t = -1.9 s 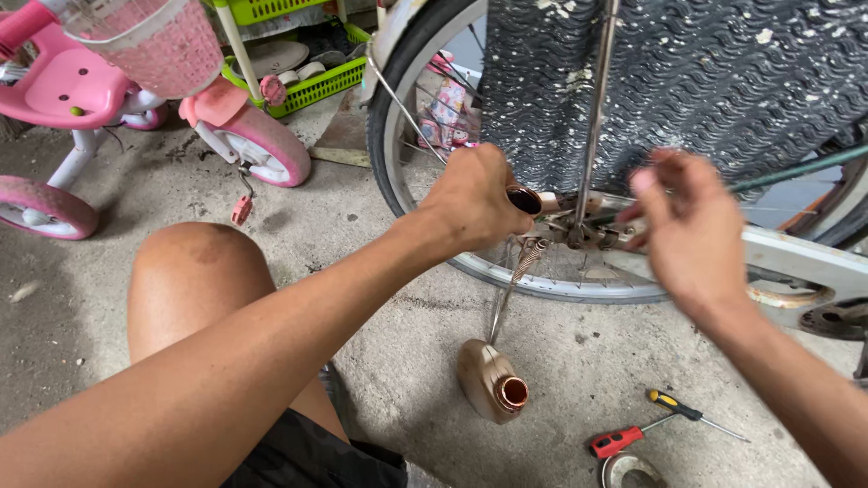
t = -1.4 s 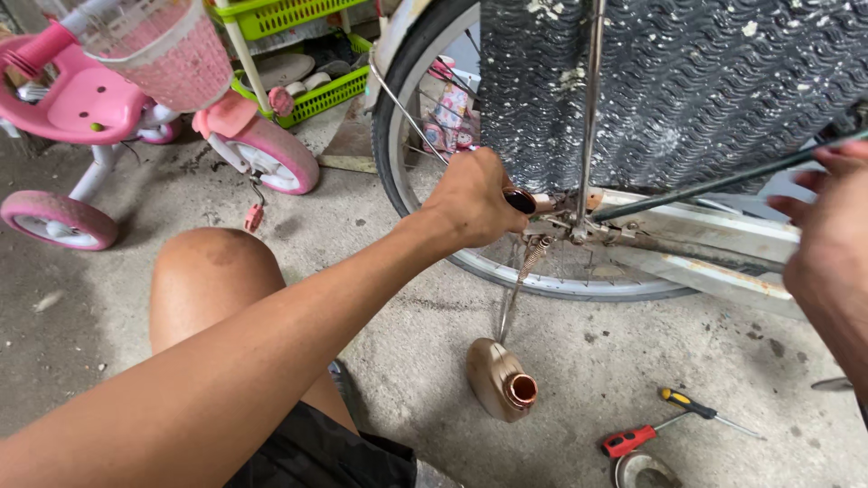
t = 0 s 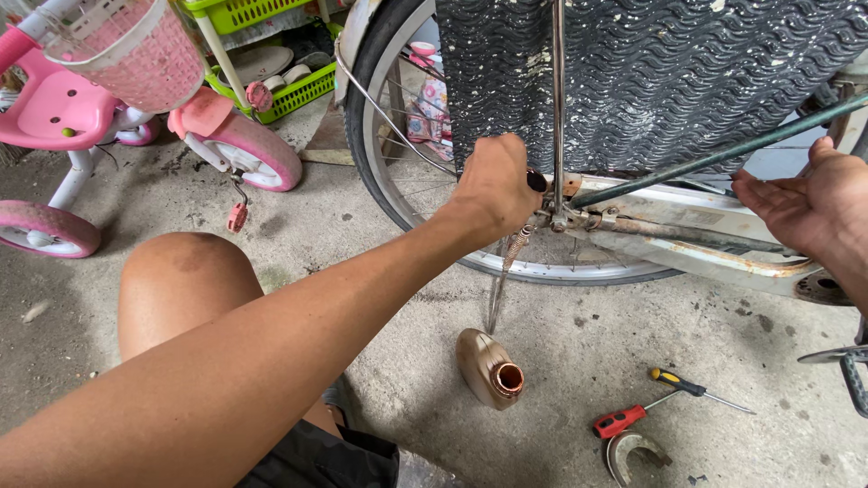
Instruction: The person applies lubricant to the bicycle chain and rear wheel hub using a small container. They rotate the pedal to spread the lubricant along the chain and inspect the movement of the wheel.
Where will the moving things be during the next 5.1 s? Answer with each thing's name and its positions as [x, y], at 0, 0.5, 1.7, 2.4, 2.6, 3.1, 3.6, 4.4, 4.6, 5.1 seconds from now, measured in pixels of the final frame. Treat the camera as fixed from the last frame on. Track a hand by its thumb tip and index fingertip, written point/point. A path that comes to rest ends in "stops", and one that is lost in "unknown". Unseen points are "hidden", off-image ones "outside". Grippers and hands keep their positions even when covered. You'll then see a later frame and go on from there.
small spouted oil cup: [537, 183] [533, 184] [529, 235] [592, 248] [598, 247] [603, 244] [614, 231] [618, 207] [615, 202] [603, 182]
left hand: [536, 195]/[516, 182] [528, 197]/[518, 192] [538, 246]/[521, 238] [603, 272]/[566, 247] [591, 271]/[565, 241] [593, 287]/[569, 245] [592, 245]/[583, 236] [603, 222]/[602, 223] [608, 221]/[604, 224] [531, 203]/[542, 213]
right hand: [831, 147]/[780, 179] [817, 151]/[765, 182] [777, 179]/[753, 187] [619, 243]/[595, 260] [608, 259]/[594, 267] [592, 259]/[601, 279] [612, 248]/[627, 237] [631, 238]/[629, 196] [634, 235]/[630, 182] [595, 197]/[611, 179]

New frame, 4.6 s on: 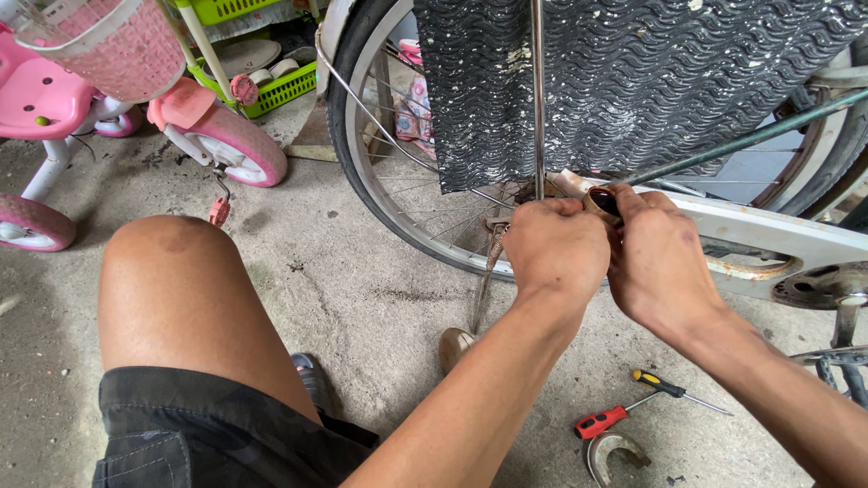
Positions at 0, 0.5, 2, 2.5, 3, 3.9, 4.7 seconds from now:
small spouted oil cup: [601, 202] [590, 182] [588, 179] [583, 177] [583, 171] [580, 168] [575, 162]
left hand: [593, 221]/[590, 224] [519, 201]/[529, 211] [411, 175]/[397, 175] stops
right hand: [618, 235]/[616, 183] [582, 197]/[598, 179] [574, 196]/[601, 171] [565, 192]/[595, 178] [563, 183]/[602, 174] [562, 177]/[604, 174] [554, 171]/[602, 167]

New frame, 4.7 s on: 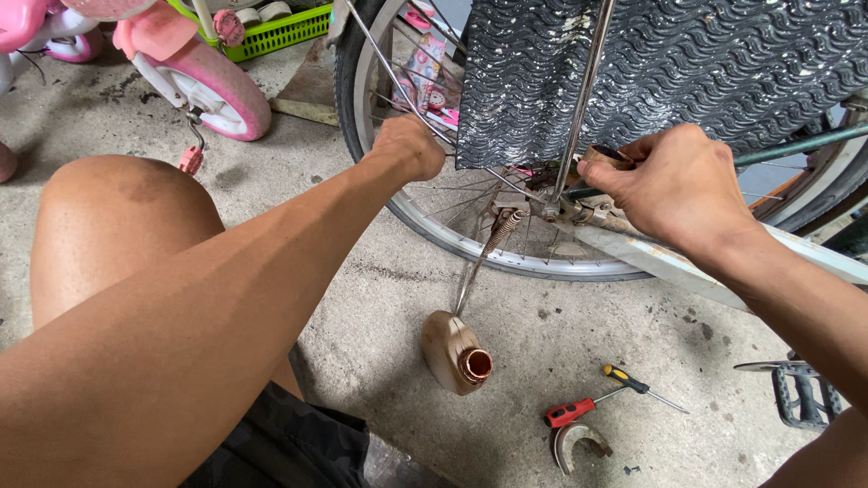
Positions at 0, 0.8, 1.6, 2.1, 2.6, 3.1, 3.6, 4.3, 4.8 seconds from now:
left hand: [423, 152]/[410, 152] [425, 150]/[407, 146] [425, 152]/[411, 152] [509, 183]/[517, 206] [531, 158]/[557, 161] [542, 143]/[574, 162] [548, 143]/[579, 164] [502, 148]/[527, 173] [412, 152]/[411, 140]
right hand: [583, 166]/[630, 167] [585, 166]/[627, 171] [586, 165]/[619, 172] [581, 169]/[632, 161] [586, 174]/[630, 167] [596, 177]/[625, 169] [592, 181]/[627, 173] [600, 189]/[629, 185] [598, 184]/[627, 186]

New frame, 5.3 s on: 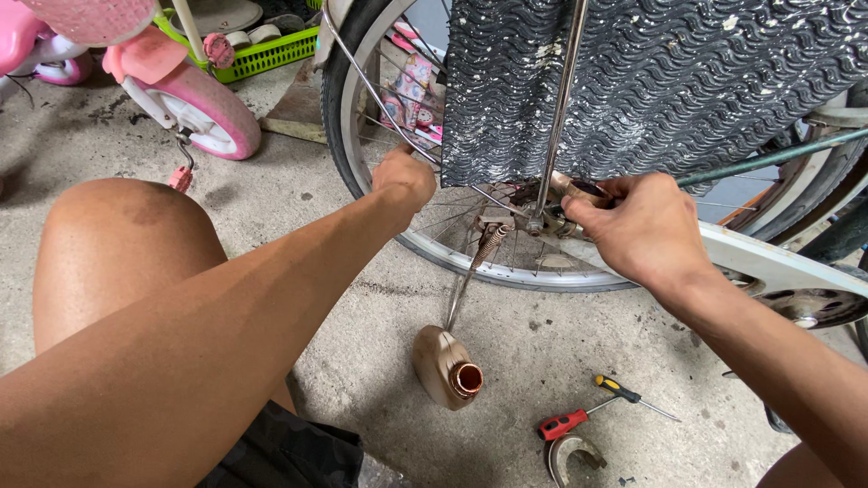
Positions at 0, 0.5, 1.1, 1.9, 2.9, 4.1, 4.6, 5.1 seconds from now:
left hand: [413, 171]/[412, 147] [399, 183]/[400, 144] [403, 189]/[395, 141] [409, 182]/[397, 183] [388, 208]/[388, 156] [384, 161]/[384, 188] [398, 202]/[391, 191] [398, 210]/[395, 173]
right hand: [571, 203]/[599, 206] [568, 200]/[596, 211] [565, 201]/[599, 205] [563, 207]/[590, 210] [559, 205]/[579, 207] [557, 195]/[588, 206] [553, 195]/[585, 216] [552, 193]/[583, 217]

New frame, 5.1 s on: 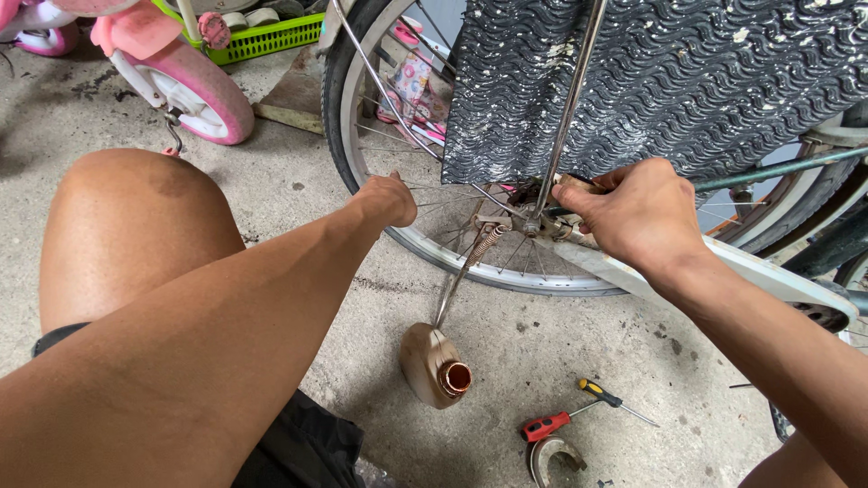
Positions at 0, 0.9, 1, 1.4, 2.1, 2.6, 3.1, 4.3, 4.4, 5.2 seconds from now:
left hand: [396, 201]/[395, 164] [397, 142]/[393, 167] [404, 150]/[389, 160] [406, 183]/[391, 142] [394, 215]/[400, 193] [412, 182]/[401, 179] [415, 154]/[399, 144] [471, 170]/[476, 192] [467, 171]/[473, 190] [463, 162]/[467, 188]

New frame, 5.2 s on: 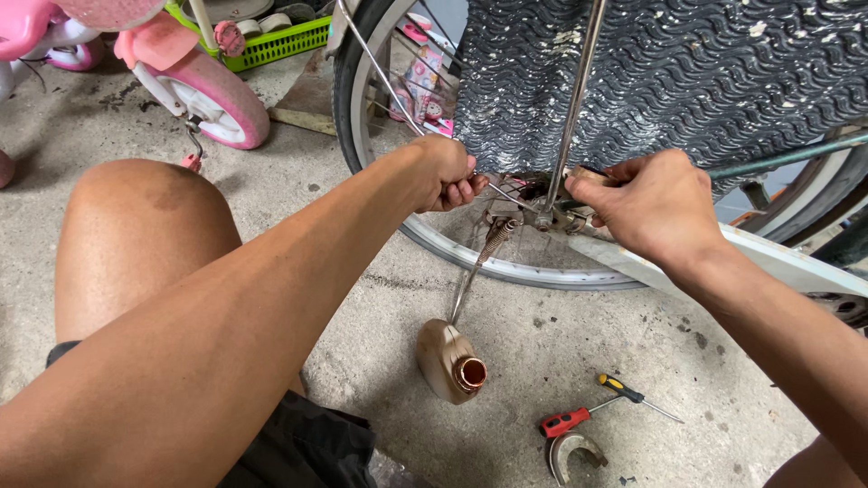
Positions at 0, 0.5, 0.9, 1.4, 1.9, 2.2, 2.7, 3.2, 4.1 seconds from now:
small spouted oil cup: [591, 176] [593, 176] [596, 177] [594, 177] [593, 178] [594, 178] [592, 176] [592, 177] [607, 189]
left hand: [473, 155]/[478, 182] [481, 163]/[475, 197] [416, 174]/[406, 152] [402, 169]/[386, 115] [418, 191]/[411, 215] [428, 191]/[423, 214] [433, 190]/[430, 208] [433, 187]/[432, 203] [429, 171]/[415, 155]
right hand: [573, 182]/[604, 198] [577, 180]/[602, 201] [578, 184]/[603, 200] [575, 184]/[602, 194] [572, 186]/[604, 197] [570, 186]/[606, 194] [570, 182]/[599, 196] [571, 188]/[601, 190] [585, 200]/[616, 194]

